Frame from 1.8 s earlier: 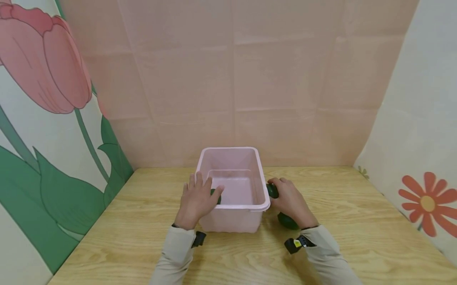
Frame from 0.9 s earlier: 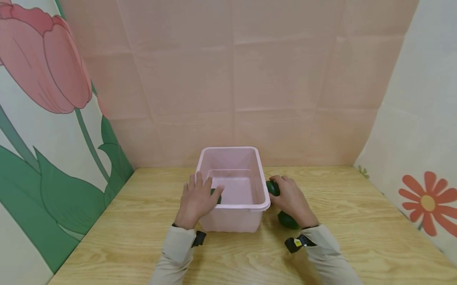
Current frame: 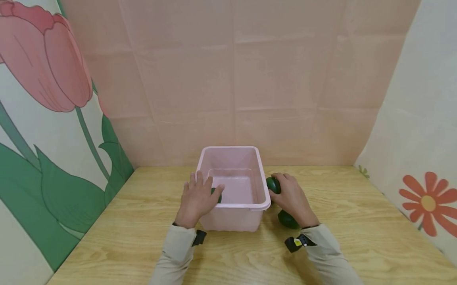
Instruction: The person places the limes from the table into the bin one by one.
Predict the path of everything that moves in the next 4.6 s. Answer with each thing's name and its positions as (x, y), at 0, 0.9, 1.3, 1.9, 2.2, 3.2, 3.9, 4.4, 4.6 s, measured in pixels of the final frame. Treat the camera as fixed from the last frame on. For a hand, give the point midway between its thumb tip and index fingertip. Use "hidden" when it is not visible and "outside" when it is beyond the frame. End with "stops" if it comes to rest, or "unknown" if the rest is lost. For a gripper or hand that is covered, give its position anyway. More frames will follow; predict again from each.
dark green lime: (274, 185) (274, 183) (275, 181) (275, 180) (275, 179) (276, 176) stops
right hand: (279, 183) (280, 179) (281, 178) (282, 176) (282, 176) (283, 173) stops

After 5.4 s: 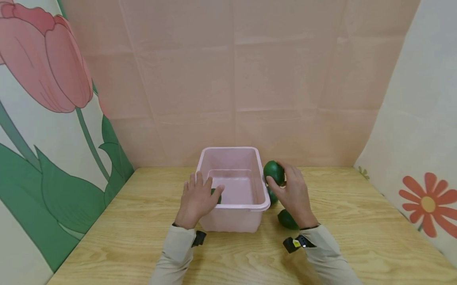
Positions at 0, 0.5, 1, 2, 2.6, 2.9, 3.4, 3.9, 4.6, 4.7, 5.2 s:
dark green lime: (273, 173) (273, 172) (271, 171) (269, 171) (267, 171) (266, 172) (231, 203) hidden hidden hidden hidden
right hand: (281, 170) (280, 170) (279, 169) (277, 169) (276, 170) (275, 171) (272, 175) (274, 177) (275, 177) stops

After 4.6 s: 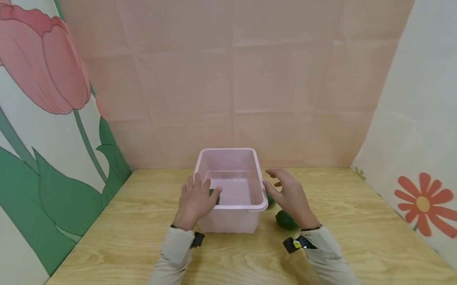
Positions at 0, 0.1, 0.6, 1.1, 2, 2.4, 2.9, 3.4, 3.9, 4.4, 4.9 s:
right hand: (273, 178) (274, 178) (275, 180) (277, 183) (280, 192) (280, 197) (279, 203) (280, 207) (282, 211) (283, 214) (286, 219)

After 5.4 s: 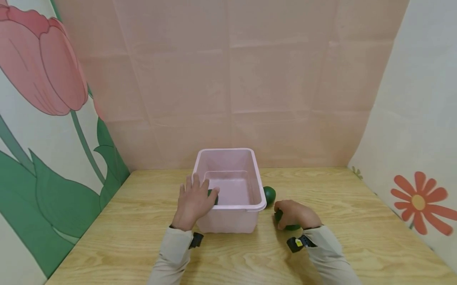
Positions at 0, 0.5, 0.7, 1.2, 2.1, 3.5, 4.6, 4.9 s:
dark green lime: (287, 220) (286, 219) (285, 217) (282, 214) (279, 209) (276, 204) (275, 200) (274, 198)
right hand: (286, 221) (286, 219) (285, 216) (281, 211) (278, 206) (277, 203) (277, 197) (277, 196)

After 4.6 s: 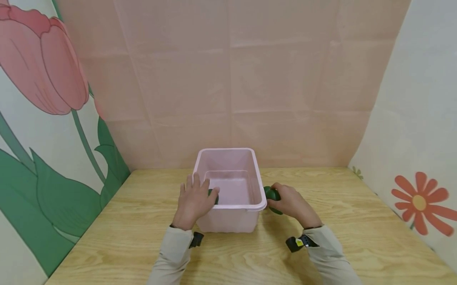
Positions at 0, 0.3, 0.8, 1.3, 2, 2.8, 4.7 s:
dark green lime: (275, 199) (274, 198) (274, 196) (274, 193) (273, 191) (273, 189) (273, 185)
right hand: (277, 197) (277, 196) (277, 192) (277, 191) (278, 187) (278, 185) (277, 180)

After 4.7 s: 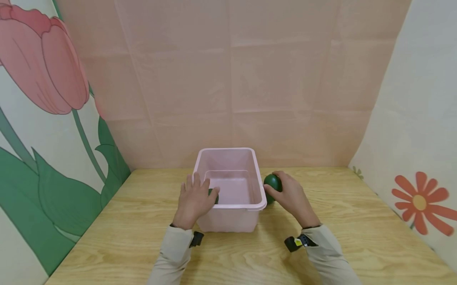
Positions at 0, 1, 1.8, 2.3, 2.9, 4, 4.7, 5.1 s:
dark green lime: (273, 184) (273, 182) (273, 180) (272, 180) (271, 178) (264, 175) (230, 182) (230, 182)
right hand: (278, 180) (277, 177) (277, 176) (276, 176) (277, 173) (269, 172) (264, 182) (264, 181)

